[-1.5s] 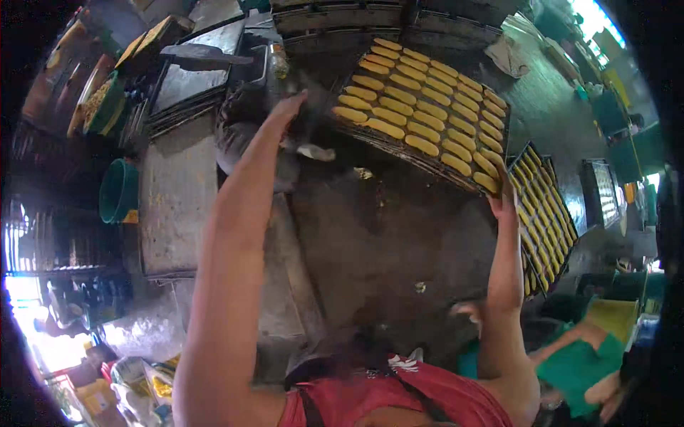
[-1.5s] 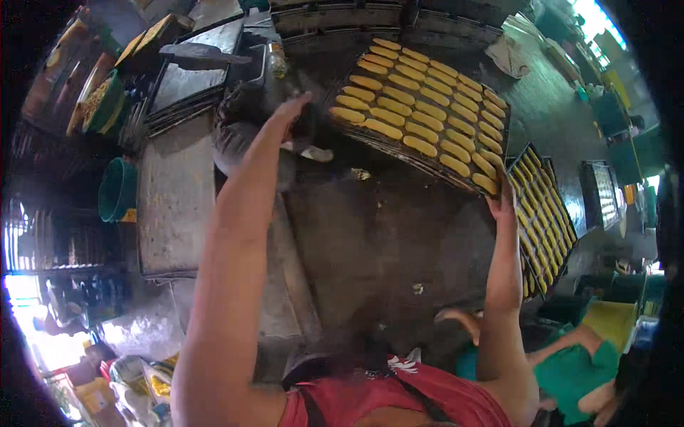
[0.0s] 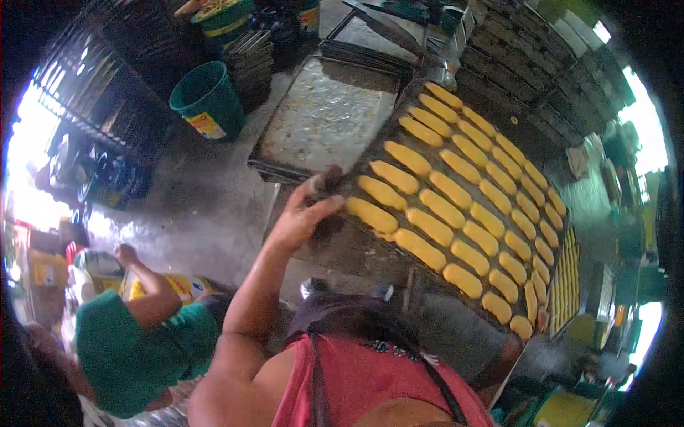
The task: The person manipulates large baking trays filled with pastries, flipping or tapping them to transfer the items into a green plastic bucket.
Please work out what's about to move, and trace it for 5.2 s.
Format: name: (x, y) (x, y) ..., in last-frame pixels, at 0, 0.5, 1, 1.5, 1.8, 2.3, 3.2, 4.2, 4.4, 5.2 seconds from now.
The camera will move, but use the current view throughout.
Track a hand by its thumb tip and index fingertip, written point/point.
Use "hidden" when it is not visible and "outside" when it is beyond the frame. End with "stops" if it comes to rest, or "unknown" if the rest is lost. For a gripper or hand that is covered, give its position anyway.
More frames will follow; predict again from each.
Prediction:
dark cloth rag: (326, 203) (210, 195) (214, 167) (205, 196) (201, 210) (223, 139) (227, 106) (151, 139) (156, 144) (185, 123)
long flat wooden stick: (409, 290) (409, 290) (409, 290) (414, 255) (442, 262) (402, 205) (355, 141) (207, 76) (215, 82) (201, 93)
baking tray for smooth yellow pastries: (465, 203) (317, 167) (324, 141) (317, 137) (317, 137) (304, 134) (287, 125) (188, 97) (190, 105) (200, 100)
left hand: (336, 200)/(335, 178) (211, 176)/(215, 166) (206, 140)/(217, 144) (193, 273)/(207, 276) (198, 196)/(208, 200) (229, 132)/(238, 129) (230, 84)/(238, 91) (155, 137)/(158, 136) (160, 140)/(162, 140) (181, 117)/(184, 121)
right hand: (520, 281)/(516, 268) (407, 239)/(400, 225) (471, 205)/(468, 206) (418, 265)/(439, 250) (434, 269)/(439, 271) (400, 240)/(417, 235) (354, 196)/(373, 194) (218, 105)/(226, 99) (220, 104)/(228, 99) (206, 113)/(211, 110)

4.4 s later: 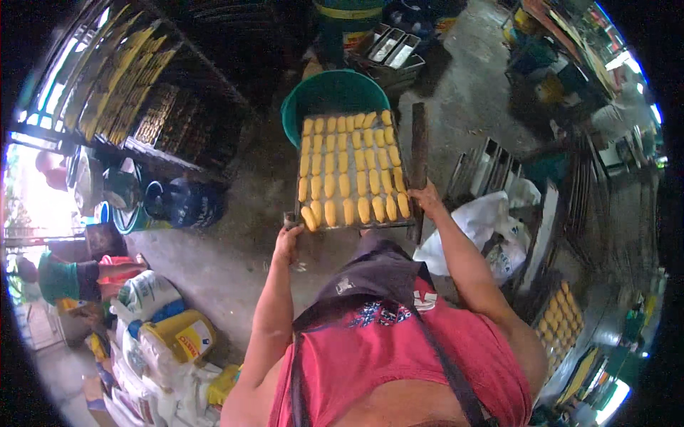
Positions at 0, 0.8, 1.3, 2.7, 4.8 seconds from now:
dark cloth rag: (292, 226) (318, 173) (327, 177) (316, 164) (573, 340)
long flat wooden stick: (419, 169) (368, 148) (363, 151) (379, 63) (443, 417)
baking tray for smooth yellow pastries: (352, 171) (340, 138) (345, 146) (345, 127) (593, 330)
left hand: (302, 224)/(301, 220) (310, 160)/(311, 163) (316, 164)/(319, 167) (301, 149)/(308, 155) (583, 332)/(582, 332)
right hand: (410, 193)/(412, 178) (386, 201)/(389, 191) (379, 197)/(385, 195) (398, 107)/(400, 107) (425, 418)/(423, 415)

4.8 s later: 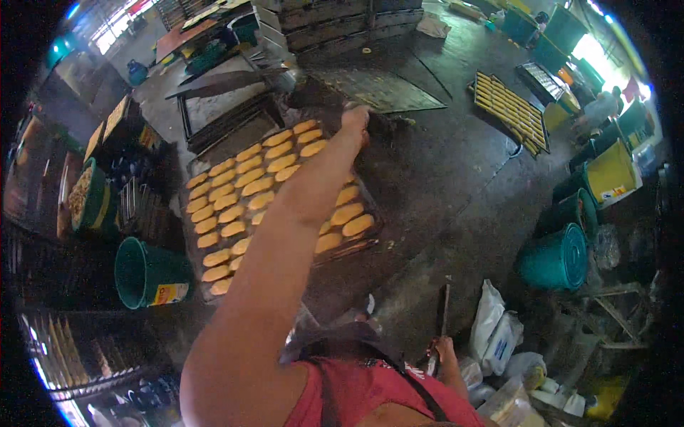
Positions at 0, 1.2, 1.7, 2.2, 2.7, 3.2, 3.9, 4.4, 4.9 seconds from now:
dark cloth rag: (374, 128) (200, 309) (198, 318) (205, 331) (181, 303) (169, 229) (164, 338) (156, 377) (149, 344)
long flat wooden stick: (444, 320) (369, 203) (404, 173) (325, 106) (391, 126) (319, 268) (354, 204) (137, 260) (124, 247)
baking tray for smooth yellow pastries: (374, 91) (359, 83) (359, 83) (359, 83) (359, 83) (359, 83) hidden hidden hidden
baking tray for ridged golden pastries: (273, 197) (261, 211) (254, 224) (253, 222) (250, 221) (250, 224) (205, 241) (133, 305) (135, 295)
left hand: (363, 111)/(367, 112) (195, 290)/(195, 285) (196, 305)/(194, 294) (198, 314)/(199, 312) (171, 279)/(171, 280) (168, 209)/(167, 202) (163, 332)/(165, 316) (144, 368)/(146, 362) (138, 339)/(142, 339)
right hand: (435, 338)/(431, 338) (362, 236)/(367, 230) (394, 192)/(400, 187) (346, 130)/(347, 117) (385, 139)/(393, 130) (304, 307)/(311, 287) (305, 279)/(311, 248) (147, 284)/(146, 269) (135, 264)/(132, 256)

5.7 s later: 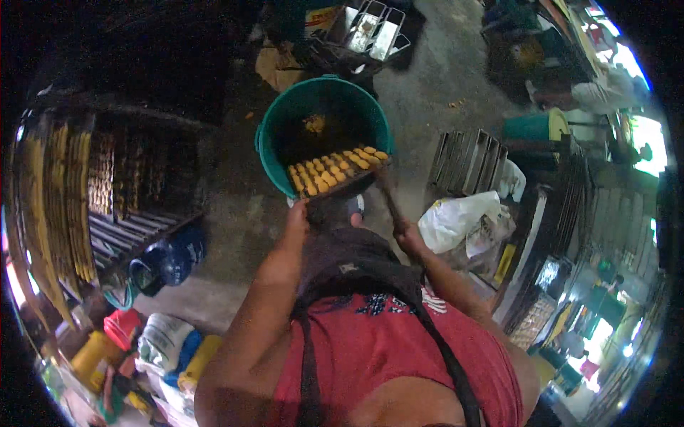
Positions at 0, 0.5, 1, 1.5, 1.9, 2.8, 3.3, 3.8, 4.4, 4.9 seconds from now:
dark cloth rag: (322, 211) (318, 212) (328, 216) (333, 217) (336, 219) (340, 213) (318, 213) (237, 257) (418, 349) (520, 352)
long flat wooden stick: (391, 205) (388, 180) (401, 69) (354, 50) (345, 54) (370, 143) (401, 82) (410, 243) (374, 324) hidden
baking tray for ridged golden pastries: (337, 173) (333, 174) (336, 172) (339, 171) (340, 173) (344, 172) (343, 166) (339, 159) (515, 293) (553, 325)
left hand: (306, 199)/(311, 197) (304, 202)/(308, 203) (307, 204)/(309, 209) (315, 209)/(319, 211) (317, 215)/(319, 217) (323, 200)/(320, 205) (303, 205)/(307, 201) (230, 234)/(237, 219) (434, 345)/(443, 326) (533, 349)/(534, 345)
right hand: (399, 231)/(402, 222) (399, 217)/(401, 209) (414, 100)/(411, 92) (373, 79)/(372, 84) (366, 68)/(363, 69) (382, 137)/(377, 130) (408, 99)/(409, 97) (402, 244)/(408, 242) (367, 334)/(367, 331) (364, 366)/(363, 361)

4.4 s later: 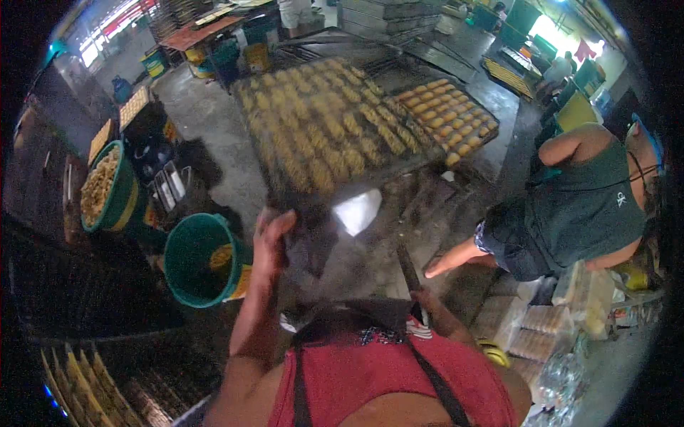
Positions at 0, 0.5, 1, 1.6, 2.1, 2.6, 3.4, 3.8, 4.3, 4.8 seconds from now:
dark cloth rag: (307, 235) (463, 114) (474, 93) (434, 197) (365, 138) (357, 124) (378, 263) (299, 335) (260, 322) (232, 296)
long flat wooden stick: (411, 280) hidden hidden (534, 174) (485, 158) (475, 163) (505, 124) (321, 173) (262, 199) (247, 238)
baking tray for ridged golden pastries: (326, 126) (444, 74) (440, 65) (435, 63) stops
baking tray for ridged golden pastries: (449, 117) (449, 117) (449, 117) (449, 117) (449, 117) (436, 130) (407, 167) (259, 251) (221, 267) (212, 256)
left hand: (287, 217)/(291, 206) (457, 97)/(457, 96) (467, 78)/(462, 79) (419, 170)/(415, 172) (360, 115)/(362, 120) (366, 107)/(358, 110) (377, 257)/(371, 252) (287, 332)/(282, 328) (244, 321)/(248, 321) (217, 297)/(223, 298)
right hand: (417, 291)/(419, 290) (468, 305)/(465, 304) (503, 276)/(502, 278) (538, 172)/(532, 169) (479, 181)/(474, 180) (467, 193)/(461, 181) (478, 169)/(474, 154) (325, 206)/(318, 207) (280, 214)/(278, 214) (270, 238)/(269, 234)

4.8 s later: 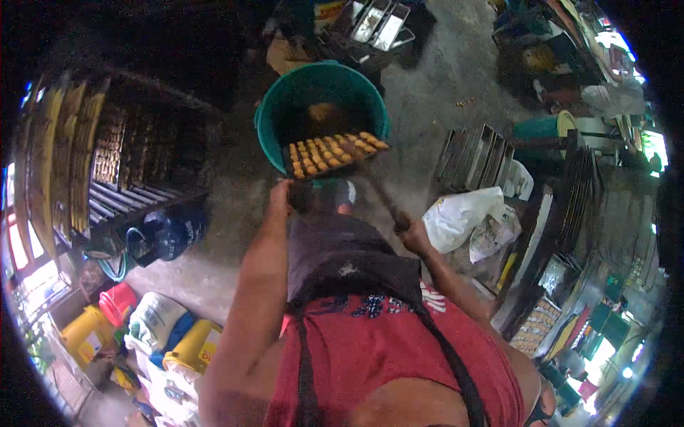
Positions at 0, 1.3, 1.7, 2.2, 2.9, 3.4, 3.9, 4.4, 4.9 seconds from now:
dark cloth rag: (301, 195) (303, 196) (310, 202) (315, 197) (316, 203) (296, 215) (337, 286) (531, 389) (569, 325)
long flat wooden stick: (379, 192) (377, 116) (367, 123) (361, 129) (367, 137) (442, 186) (417, 313) (403, 354) (412, 374)
baking tray for ridged golden pastries: (333, 155) (330, 158) (330, 159) (332, 158) (332, 159) (330, 160) (401, 265) (546, 404) (575, 335)
left hand: (288, 181)/(291, 183) (286, 180)/(291, 183) (294, 190)/(299, 194) (301, 184)/(305, 188) (295, 188)/(300, 189) (285, 200)/(286, 203) (333, 260)/(343, 256) (554, 394)/(554, 389) (587, 317)/(586, 315)
right hand: (394, 226)/(397, 220) (408, 148)/(408, 147) (391, 108)/(392, 107) (378, 118)/(378, 118) (398, 133)/(396, 129) (442, 197)/(440, 194) (409, 323)/(410, 320) (390, 368)/(389, 364) (398, 379)/(396, 375)

